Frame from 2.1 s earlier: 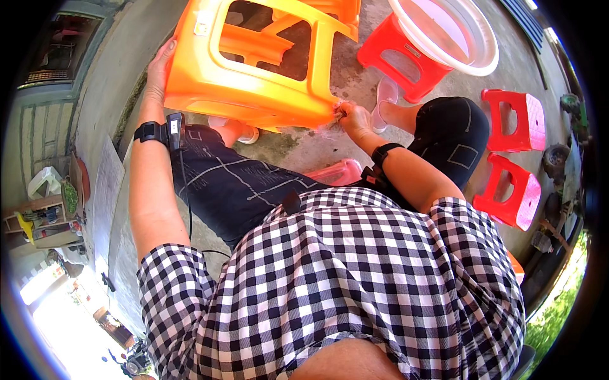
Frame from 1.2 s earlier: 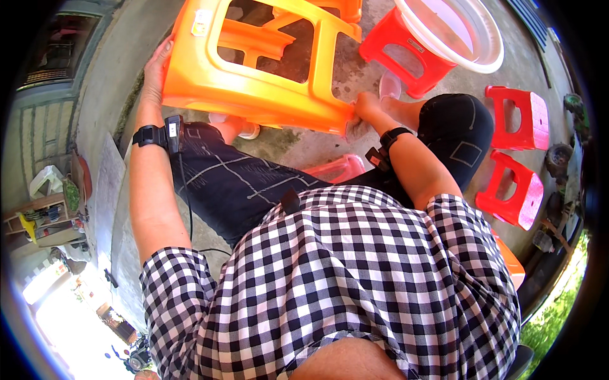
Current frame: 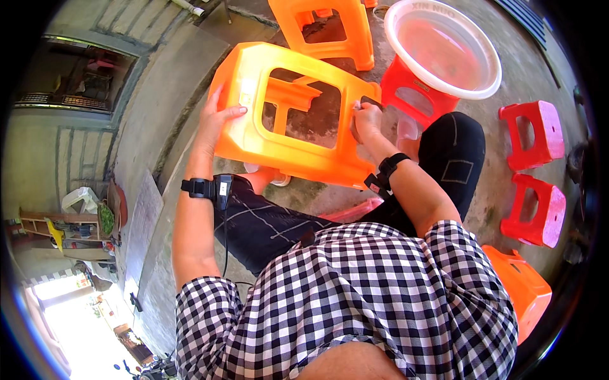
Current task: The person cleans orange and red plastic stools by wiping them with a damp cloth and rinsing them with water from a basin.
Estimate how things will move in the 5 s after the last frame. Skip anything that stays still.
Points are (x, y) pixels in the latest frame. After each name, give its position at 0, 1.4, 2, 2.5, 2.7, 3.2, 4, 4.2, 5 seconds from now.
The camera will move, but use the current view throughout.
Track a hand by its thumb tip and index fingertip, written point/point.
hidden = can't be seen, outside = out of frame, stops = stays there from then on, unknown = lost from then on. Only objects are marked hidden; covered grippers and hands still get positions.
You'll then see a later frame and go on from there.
orange plastic stool: (290, 114) (285, 137) (287, 139) (286, 142) (284, 142) (280, 123) (271, 119) (269, 118) (271, 123)
pink and white cloth: (358, 119) (282, 79) (354, 89) (287, 73) (297, 76) (292, 54) (282, 102) (268, 116) (277, 54)
left hand: (242, 110)/(226, 88) (223, 158)/(213, 123) (223, 158)/(210, 122) (218, 148)/(206, 128) (203, 169)/(195, 168) (208, 153)/(218, 144) (234, 125)/(220, 118) (228, 127)/(217, 124) (232, 142)/(222, 127)
right hand: (356, 104)/(356, 108) (287, 102)/(284, 82) (344, 86)/(345, 87) (298, 78)/(294, 79) (304, 76)/(298, 79) (297, 56)/(292, 59) (276, 126)/(277, 107) (270, 152)/(261, 126) (272, 80)/(267, 61)

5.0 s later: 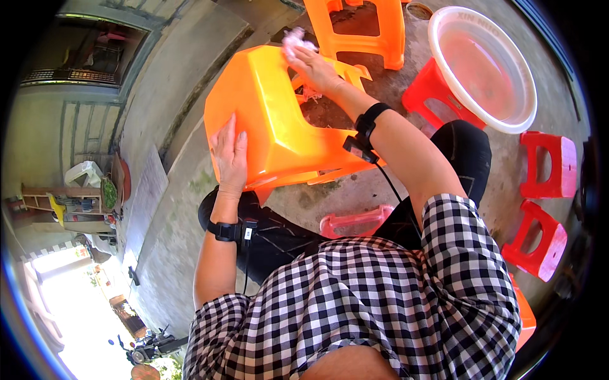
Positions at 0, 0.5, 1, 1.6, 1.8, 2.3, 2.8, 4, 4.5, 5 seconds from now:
pink and white cloth: (297, 46) (337, 90) (345, 84) (351, 128) (317, 135) (385, 141) (378, 141) (384, 137) (393, 162) (365, 162)
left hand: (244, 135)/(234, 118) (233, 150)/(224, 131) (225, 146)/(217, 129) (225, 138)/(217, 122) (221, 140)/(214, 124) (225, 130)/(219, 114) (212, 141)/(207, 126) (214, 139)/(209, 124) (217, 135)/(211, 121) unknown
right hand: (289, 72)/(286, 51) (342, 76)/(341, 77) (348, 84)/(349, 85) (346, 142)/(345, 131) (323, 156)/(314, 144) (380, 139)/(381, 138) (383, 134)/(380, 136) (380, 136)/(388, 137) (390, 158)/(392, 156) (361, 156)/(360, 153)

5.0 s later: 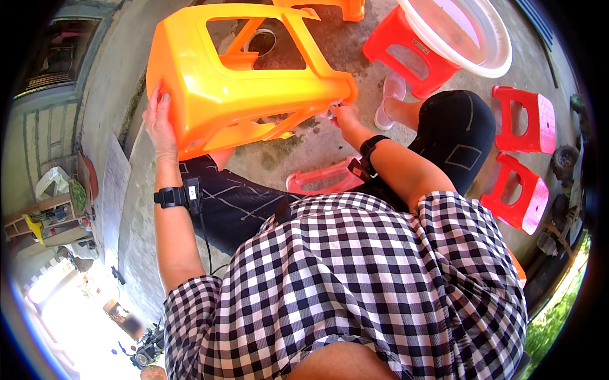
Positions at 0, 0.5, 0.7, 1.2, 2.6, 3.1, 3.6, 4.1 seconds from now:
orange plastic stool: (247, 78) (246, 76) (243, 78) (234, 77) (248, 79) (258, 98) (268, 100) (267, 110)
pink and white cloth: (333, 113) (328, 116) (310, 112) (245, 97) (247, 19) (307, 23) (285, 15) (280, 29)
right hand: (328, 107)/(327, 104) (330, 104)/(325, 102) (309, 106)/(305, 104) (254, 106)/(245, 97) (255, 30)/(250, 14) (308, 24)/(307, 26) (289, 16)/(275, 17) (282, 35)/(282, 34)

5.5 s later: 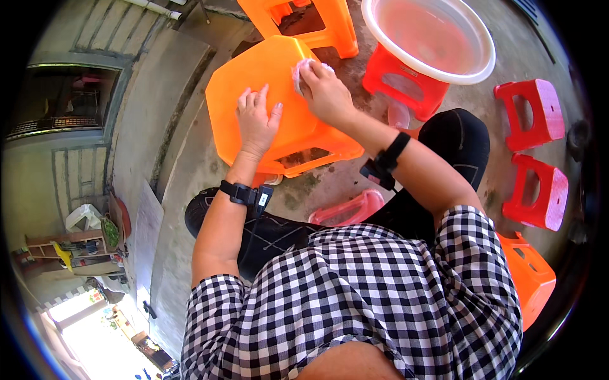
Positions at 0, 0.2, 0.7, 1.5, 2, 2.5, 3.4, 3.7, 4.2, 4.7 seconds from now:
orange plastic stool: (281, 109) (282, 106) (281, 110) (281, 107) (282, 108) (279, 107) (272, 119) (268, 123) (254, 127) (249, 132)
pink and white cloth: (304, 73) (295, 44) (321, 87) (334, 122) (333, 123) (327, 115) (270, 115) (301, 141) (316, 138) (229, 97)
left hand: (279, 107)/(265, 87) (282, 107)/(269, 87) (283, 106)/(269, 87) (276, 100)/(263, 83) (310, 84)/(257, 69) (308, 87)/(254, 70) (258, 109)/(222, 88) (228, 120)/(207, 103) (220, 119)/(203, 107) (209, 121)/(210, 110)
right hand: (302, 86)/(302, 71) (294, 48)/(297, 38) (317, 96)/(321, 93) (336, 125)/(336, 124) (337, 126)/(335, 130) (331, 113)/(325, 115) (274, 118)/(266, 108) (294, 160)/(293, 152) (298, 166)/(296, 164) (227, 109)/(211, 99)

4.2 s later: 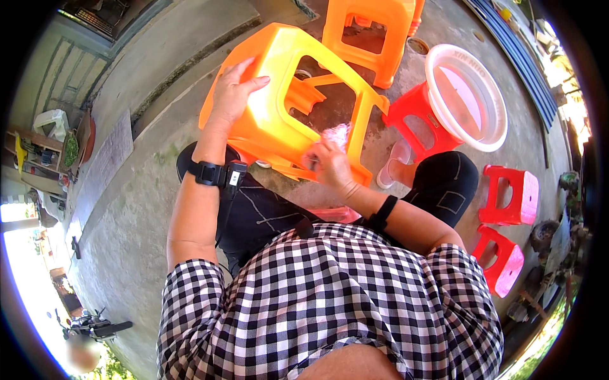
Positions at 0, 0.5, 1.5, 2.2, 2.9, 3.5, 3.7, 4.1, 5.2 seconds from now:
orange plastic stool: (290, 104) (288, 105) (303, 103) (299, 109) (293, 109) (303, 109) (301, 109) (328, 119) (328, 120)
pink and white cloth: (330, 142) (276, 67) (351, 77) (356, 87) (336, 154) (458, 89) stops
left hand: (265, 80)/(250, 61) (260, 75)/(259, 66) (259, 92)/(245, 68) (247, 94)/(239, 70) (254, 85)/(244, 65) (277, 89)/(262, 65) (287, 91)/(270, 70) (281, 92)/(275, 80) (236, 105)/(247, 105)
right hand: (310, 160)/(310, 156) (280, 74)/(273, 56) (351, 77)/(356, 76) (356, 89)/(356, 89) (338, 156)/(342, 163) (436, 100)/(437, 99) (368, 106)/(364, 111) (334, 112)/(325, 123) (360, 102)/(341, 112)

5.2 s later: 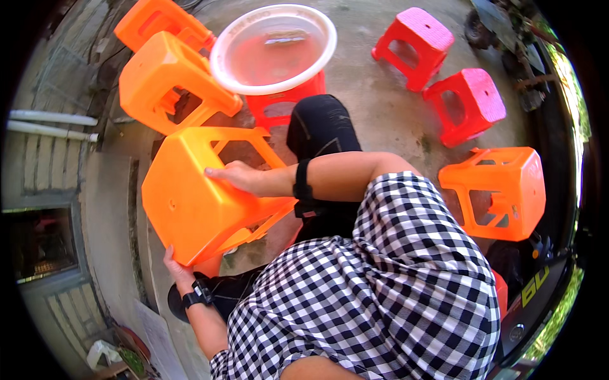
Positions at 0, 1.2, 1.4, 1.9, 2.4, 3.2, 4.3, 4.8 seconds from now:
orange plastic stool: (217, 193) (160, 346) outside outside outside outside outside outside
left hand: (168, 245)/(176, 235) (160, 367)/(162, 368) outside outside outside outside outside (303, 377)/(307, 373)
right hand: (206, 171)/(211, 184) (221, 180)/(226, 181) (213, 188)/(218, 188) (229, 136)/(231, 132) (225, 130)/(226, 127) (224, 119)/(228, 117) (224, 128)/(226, 126) (236, 117)/(240, 115)

